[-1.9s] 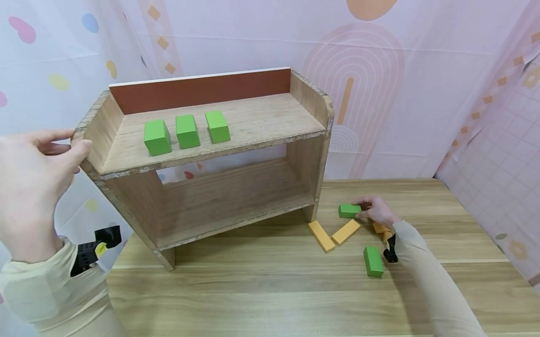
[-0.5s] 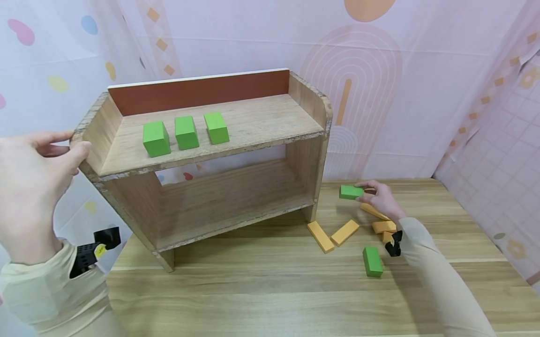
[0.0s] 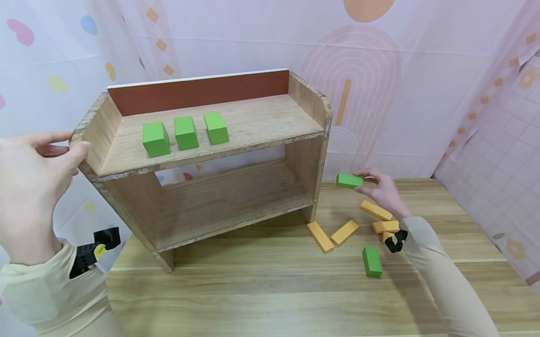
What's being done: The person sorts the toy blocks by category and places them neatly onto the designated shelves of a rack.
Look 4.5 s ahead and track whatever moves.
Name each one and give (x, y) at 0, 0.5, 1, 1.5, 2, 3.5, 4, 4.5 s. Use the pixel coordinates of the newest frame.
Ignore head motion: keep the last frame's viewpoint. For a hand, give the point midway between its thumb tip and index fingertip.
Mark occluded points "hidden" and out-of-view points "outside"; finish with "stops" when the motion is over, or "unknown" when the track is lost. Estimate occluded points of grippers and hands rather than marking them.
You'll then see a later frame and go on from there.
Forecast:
green rectangular block: (349, 180) (347, 172) (341, 163) (329, 150) (301, 139) (259, 128) (251, 125) (246, 121)
right hand: (341, 181) (339, 173) (334, 165) (324, 153) (296, 142) (255, 139) (245, 143) (235, 142)

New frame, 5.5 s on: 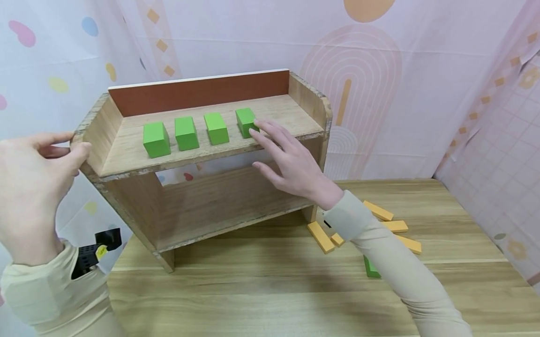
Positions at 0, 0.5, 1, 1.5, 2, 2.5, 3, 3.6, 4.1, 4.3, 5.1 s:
green rectangular block: (371, 268) (371, 268) (371, 268) (371, 268) (371, 268) (371, 268) (364, 255) (365, 254) (363, 253) (361, 251) (352, 231)
right hand: (241, 148) (273, 168) (311, 200) (337, 222) (350, 237) (354, 250) (354, 250) (356, 251) (354, 249) (352, 248) (344, 228)

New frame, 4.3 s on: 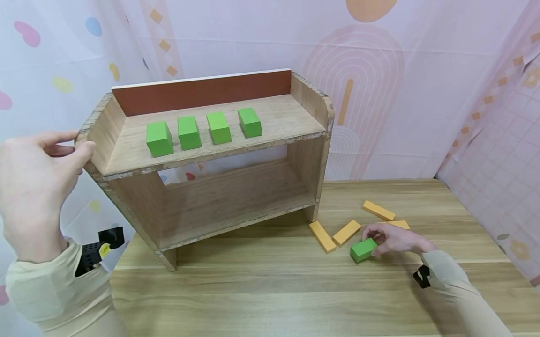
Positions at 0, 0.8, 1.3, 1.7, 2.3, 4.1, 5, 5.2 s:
green rectangular block: (364, 250) (355, 229) (347, 212) (339, 193) (327, 173) (294, 125) (293, 126) (290, 126)
right hand: (353, 248) (346, 228) (339, 212) (331, 195) (320, 176) (287, 127) (296, 132) (289, 135)

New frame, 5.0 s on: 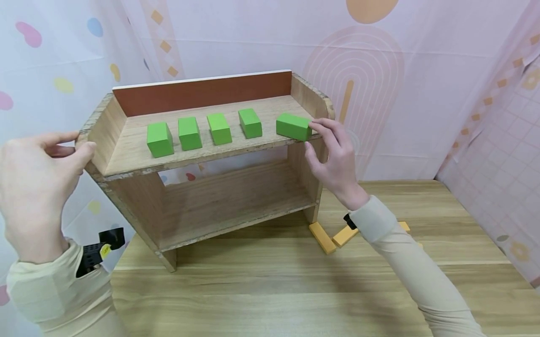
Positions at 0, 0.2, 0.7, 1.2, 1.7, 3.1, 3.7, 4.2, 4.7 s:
green rectangular block: (294, 127) (290, 127) (280, 123) (276, 118) stops
right hand: (296, 133) (290, 136) (275, 136) (266, 134) (264, 136) (308, 208) (308, 230) (307, 238) (307, 243)

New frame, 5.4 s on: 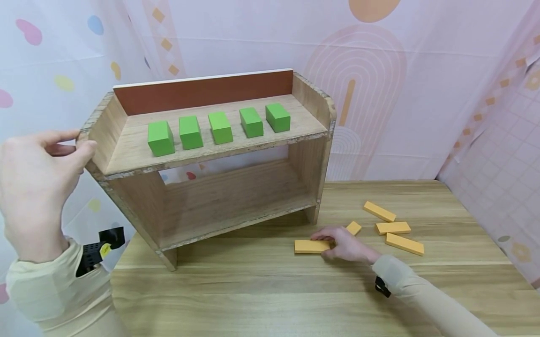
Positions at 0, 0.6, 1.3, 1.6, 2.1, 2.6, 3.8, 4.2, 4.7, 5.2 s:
flat orange block: (312, 246) (290, 246) (257, 231) (246, 225) (230, 222) (221, 223) (206, 222) (199, 218) (194, 217) (194, 217)
right hand: (302, 245) (281, 244) (252, 231) (240, 227) (224, 225) (213, 227) (202, 243) (196, 245) (188, 248) (195, 245)

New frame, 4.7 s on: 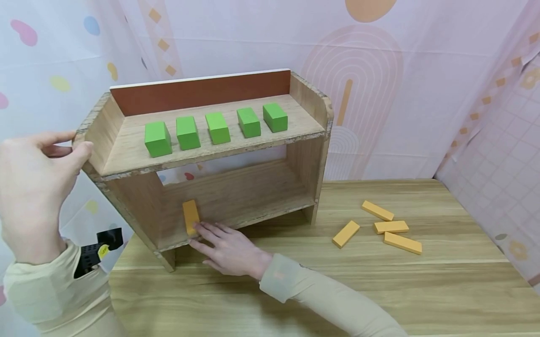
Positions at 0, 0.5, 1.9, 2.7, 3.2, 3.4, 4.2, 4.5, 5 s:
flat orange block: (346, 234) (346, 234) (346, 234) (348, 235) (348, 236) (344, 237) (337, 236) (330, 236) (312, 233)
right hand: (186, 249) (193, 246) (289, 230) (329, 234) (340, 233) (337, 234) (330, 235) (323, 234) (306, 230)

